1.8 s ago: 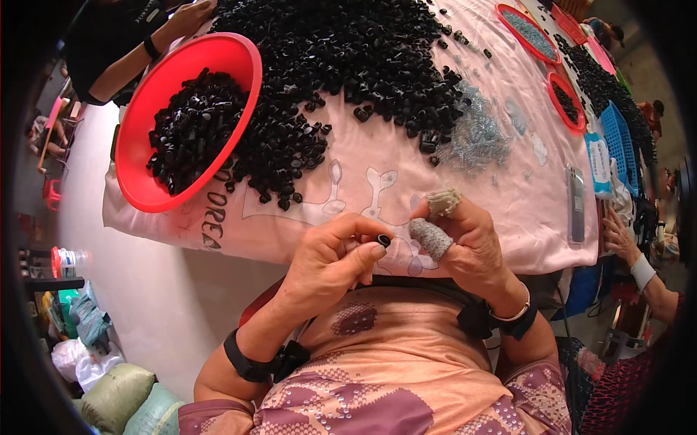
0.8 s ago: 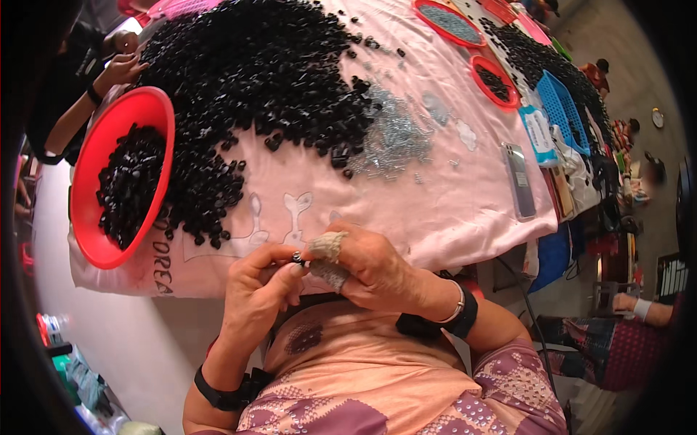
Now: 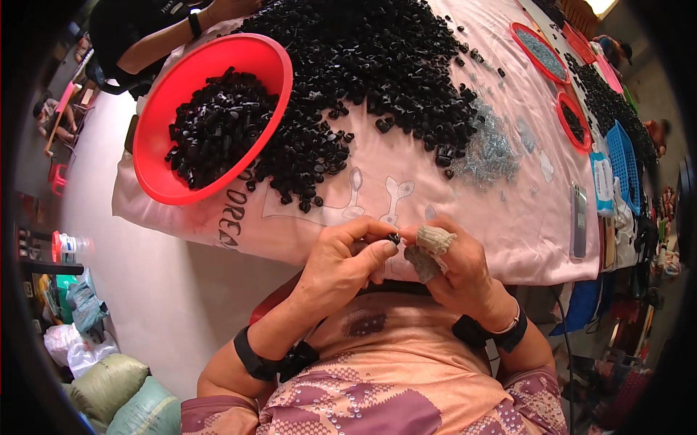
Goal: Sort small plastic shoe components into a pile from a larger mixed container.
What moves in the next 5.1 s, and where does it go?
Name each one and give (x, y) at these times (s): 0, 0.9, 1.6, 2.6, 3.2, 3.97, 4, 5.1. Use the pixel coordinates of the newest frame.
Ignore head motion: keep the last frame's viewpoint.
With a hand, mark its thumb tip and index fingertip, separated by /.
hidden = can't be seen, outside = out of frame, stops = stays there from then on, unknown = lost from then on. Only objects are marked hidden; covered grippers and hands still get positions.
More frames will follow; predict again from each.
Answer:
left hand: (393, 243)/(400, 235) (396, 243)/(401, 238) (391, 240)/(393, 238) (390, 238)/(394, 232) (377, 241)/(385, 237) (390, 241)/(392, 234) stops
right hand: (424, 259)/(405, 229) (412, 254)/(407, 236) (377, 154)/(352, 126) (417, 191)/(413, 186) (419, 212)/(415, 204) (407, 237)/(401, 219) stops

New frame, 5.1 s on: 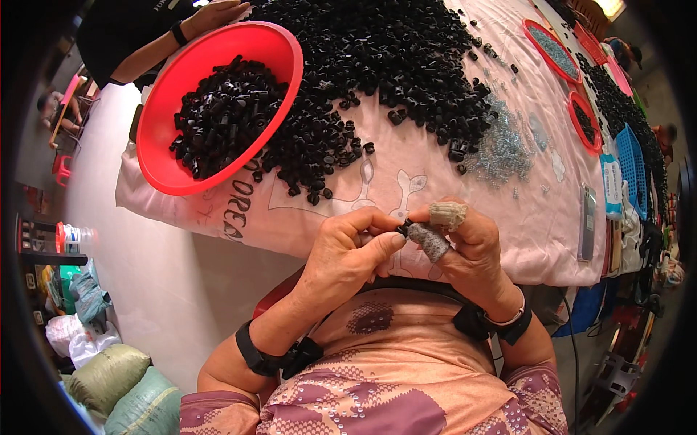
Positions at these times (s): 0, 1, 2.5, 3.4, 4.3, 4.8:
small black plastic piece: (401, 231) (401, 225) (408, 246) (410, 252) (415, 247) hidden
small black plastic insert: (408, 223) (406, 226) (411, 241) (418, 239) (419, 241) hidden
left hand: (403, 237)/(403, 233) (400, 231)/(405, 226) (404, 242)/(408, 248) (400, 227)/(404, 248) (408, 245)/(412, 254) (367, 195)/(383, 190)
right hand: (416, 237)/(413, 217) (415, 240)/(408, 219) (399, 262)/(423, 249) (396, 261)/(431, 245) (405, 264)/(430, 252) (405, 239)/(420, 233)

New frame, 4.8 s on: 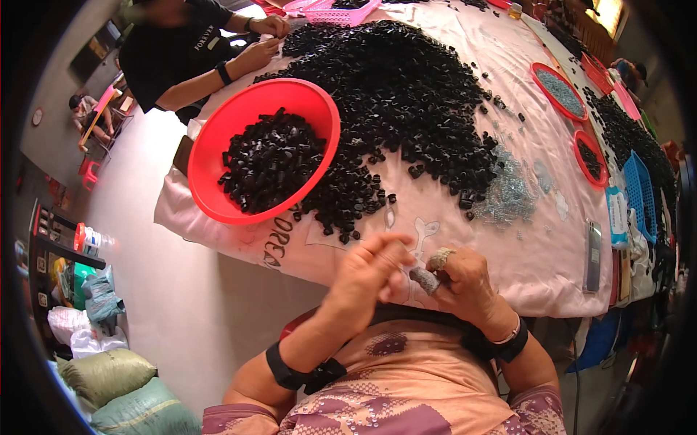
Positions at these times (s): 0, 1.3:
left hand: (391, 237)/(404, 233) (411, 258)/(419, 261)
right hand: (421, 275)/(434, 271) (454, 239)/(441, 215)

